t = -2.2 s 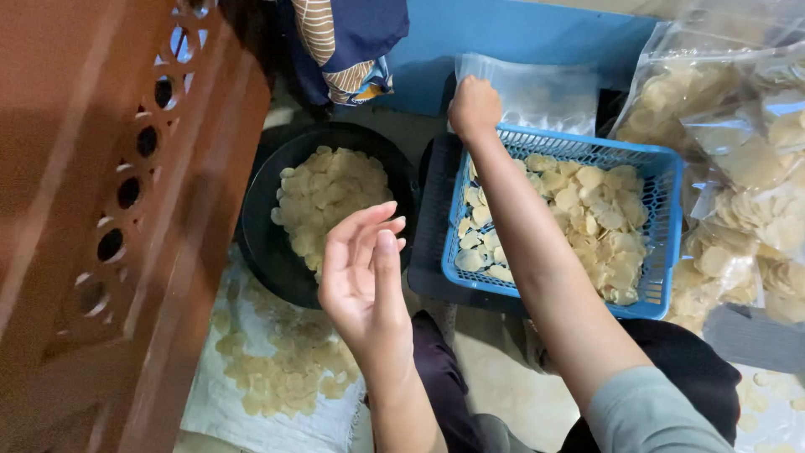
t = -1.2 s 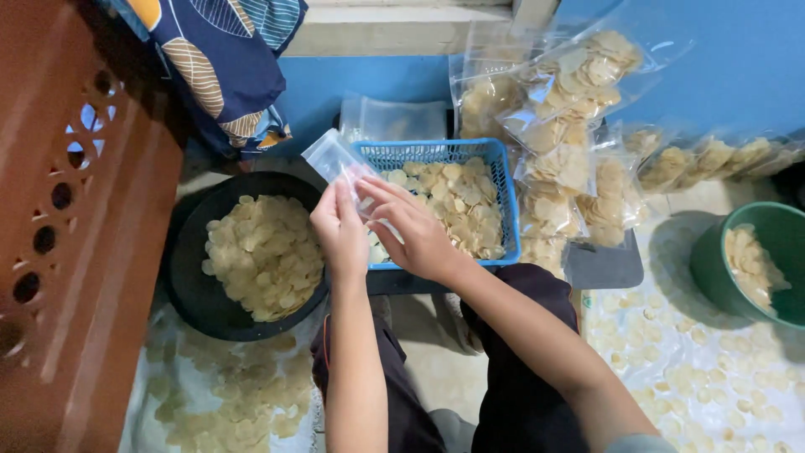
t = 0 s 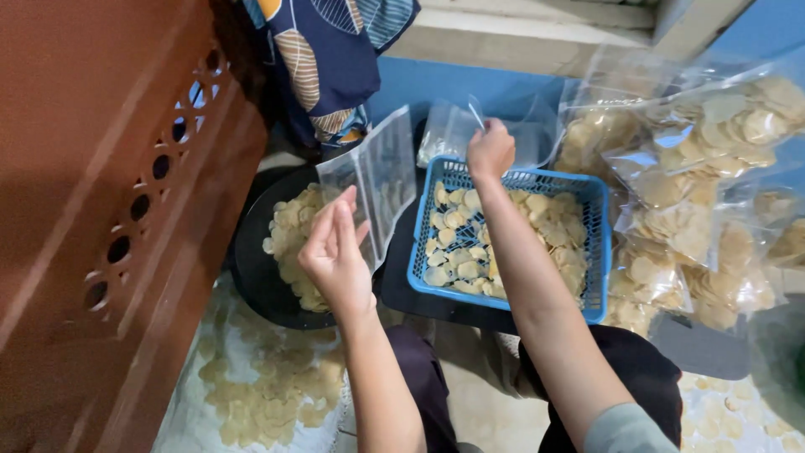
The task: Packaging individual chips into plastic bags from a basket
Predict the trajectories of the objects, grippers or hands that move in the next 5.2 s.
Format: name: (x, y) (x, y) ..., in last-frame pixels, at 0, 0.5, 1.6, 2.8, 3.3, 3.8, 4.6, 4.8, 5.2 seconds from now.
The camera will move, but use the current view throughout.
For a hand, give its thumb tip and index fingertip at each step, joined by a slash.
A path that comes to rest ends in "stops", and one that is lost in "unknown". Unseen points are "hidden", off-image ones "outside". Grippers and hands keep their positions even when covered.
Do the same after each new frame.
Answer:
clear zip-top plastic bag: (375, 182) (402, 196) (456, 206) (512, 146) (505, 124) (607, 163) (628, 203) (657, 216) (600, 201)
clear zip-top plastic bag: (503, 128) (487, 136) (467, 149) stops
left hand: (343, 203)/(345, 190) (349, 207)/(350, 196) (505, 238)/(480, 239) (482, 229)/(477, 194) (494, 223)/(480, 185) (574, 269)/(562, 210) (647, 308)/(610, 226) (677, 374)/(632, 212) (660, 320)/(601, 244)
right hand: (479, 131)/(483, 126) (471, 161)/(472, 163) (520, 241)/(508, 206) (525, 207)/(521, 235) (504, 230)/(495, 192) (592, 177)/(585, 154) (580, 211)/(638, 159) (626, 217)/(676, 171) (589, 223)/(577, 186)

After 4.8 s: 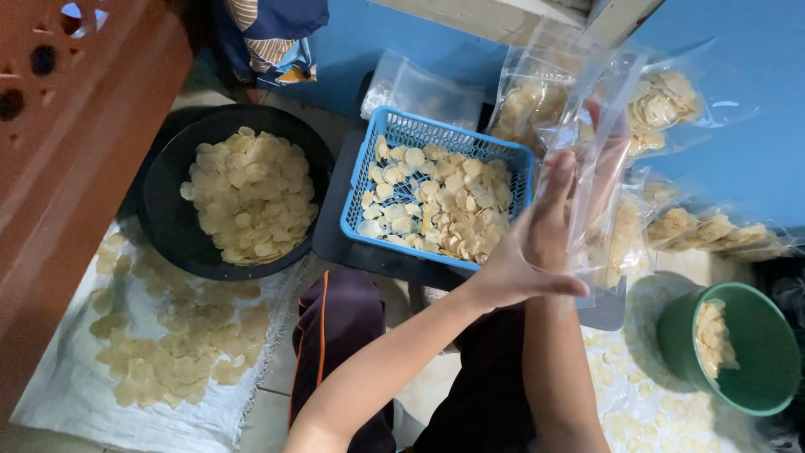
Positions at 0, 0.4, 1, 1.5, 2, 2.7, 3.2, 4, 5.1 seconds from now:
clear zip-top plastic bag: (594, 157) (543, 145) (450, 129) (452, 122) (394, 104) (400, 162) (348, 143) (361, 140) (366, 134)
left hand: (595, 299)/(571, 156) (581, 259)/(536, 195) (506, 174)/(485, 153) (504, 205)/(484, 140) (458, 163)/(434, 128) (444, 212)/(430, 116) (394, 165)/(338, 96) (403, 183)/(329, 85) (409, 186)/(317, 88)
right hand: (566, 158)/(613, 117) (534, 158)/(525, 125) (474, 180)/(497, 114) (514, 185)/(494, 112) (454, 189)/(452, 137) (448, 215)/(413, 187) (452, 158)/(473, 109) (397, 207)/(391, 189) (401, 201)/(398, 213)

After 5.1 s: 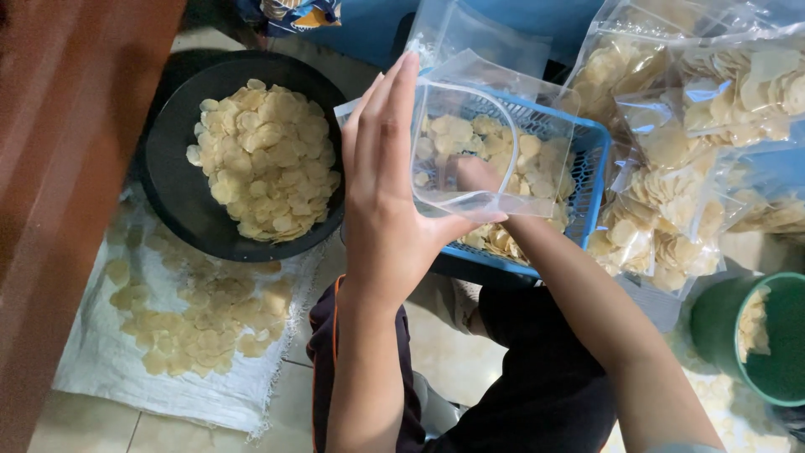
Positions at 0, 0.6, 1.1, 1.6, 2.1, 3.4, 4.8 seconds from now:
clear zip-top plastic bag: (472, 141) (525, 162) (520, 152) (528, 138) (507, 130) (491, 132) (504, 138)
left hand: (512, 209)/(414, 70) (527, 218)/(517, 92) (568, 235)/(518, 93) (541, 203)/(496, 84) (530, 206)/(466, 77) (513, 204)/(444, 73) (520, 215)/(467, 78)
right hand: (447, 174)/(442, 187) (765, 109)/(779, 98) (569, 212)/(548, 181) (549, 205)/(565, 210) (512, 193)/(507, 173) (432, 187)/(440, 165) (451, 172)/(458, 171)

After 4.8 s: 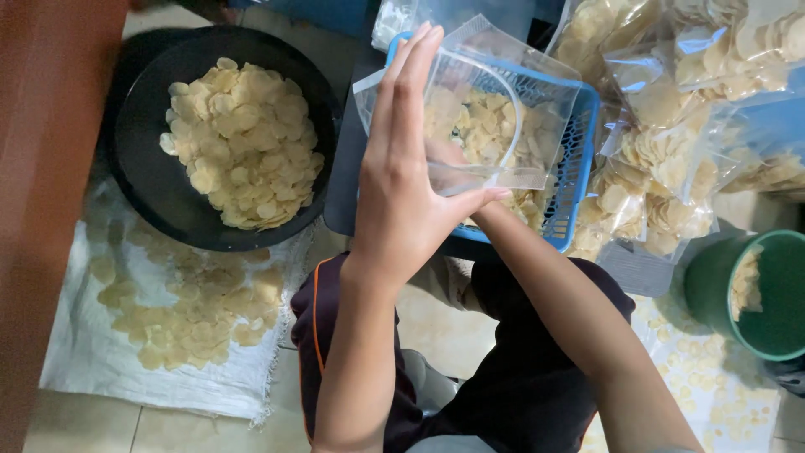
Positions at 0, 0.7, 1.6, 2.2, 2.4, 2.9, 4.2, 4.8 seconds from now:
clear zip-top plastic bag: (484, 111) (509, 123) (507, 115) (498, 113) (498, 114) (497, 118) (489, 131) (488, 128)
left hand: (506, 194)/(437, 43) (540, 216)/(466, 63) (525, 193)/(468, 49) (514, 198)/(453, 50) (514, 198)/(452, 52) (514, 201)/(454, 52) (502, 204)/(473, 67) (501, 202)/(464, 64)
right hand: (436, 146)/(443, 144) (619, 109)/(611, 81) (472, 168)/(470, 159) (513, 189)/(509, 178) (495, 185)/(490, 180) (500, 179)/(505, 173) (501, 217)/(480, 173) (514, 181)/(514, 173)

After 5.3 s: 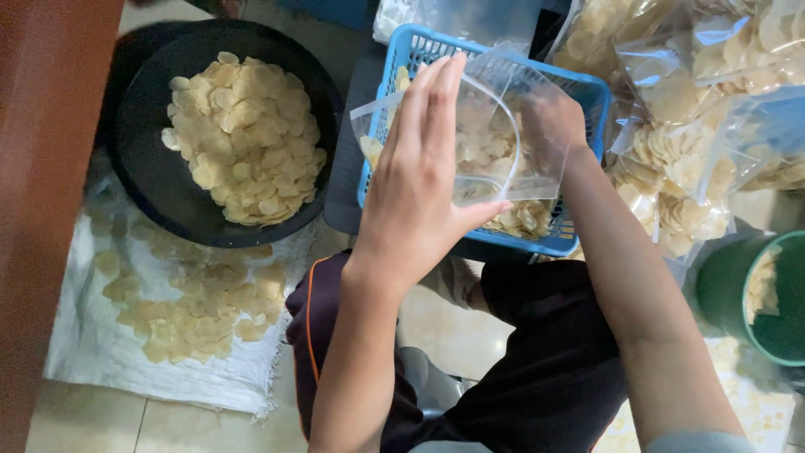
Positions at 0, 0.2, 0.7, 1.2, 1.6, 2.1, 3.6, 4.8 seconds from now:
left hand: (506, 202)/(459, 58) (502, 198)/(463, 54) (506, 203)/(474, 64) (506, 206)/(469, 68) (503, 207)/(466, 70) (501, 204)/(462, 66) (505, 208)/(474, 67) (495, 202)/(449, 62)
right hand: (530, 110)/(525, 105) (523, 113)/(522, 106) (542, 84)/(547, 82) (619, 102)/(631, 80) (507, 163)/(499, 159) (506, 168)/(504, 160) (525, 177)/(527, 156) (511, 131)/(510, 125)

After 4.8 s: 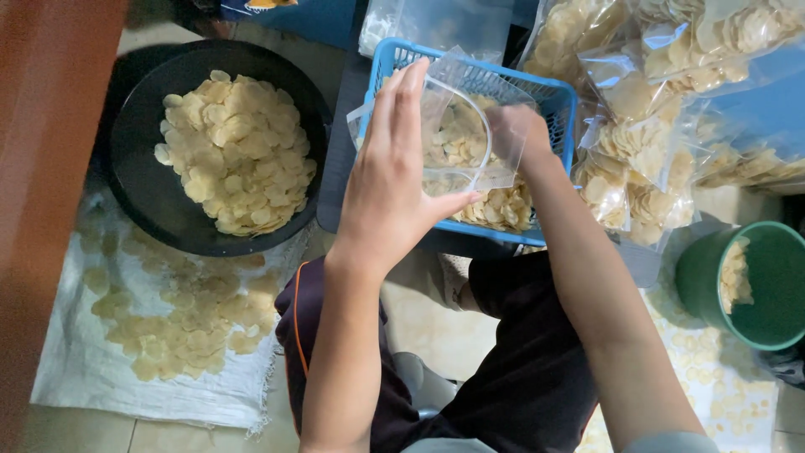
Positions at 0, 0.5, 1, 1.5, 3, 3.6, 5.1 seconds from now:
left hand: (474, 192)/(422, 61) (477, 190)/(425, 58) (478, 193)/(433, 61) (474, 190)/(424, 56) (481, 191)/(435, 55) (484, 196)/(440, 59) (471, 188)/(427, 54)
right hand: (491, 132)/(489, 126) (491, 139)/(494, 141) (559, 92)/(591, 67) (489, 125)/(486, 118) (466, 147)/(468, 146) (511, 122)/(546, 65) (479, 161)/(481, 141)

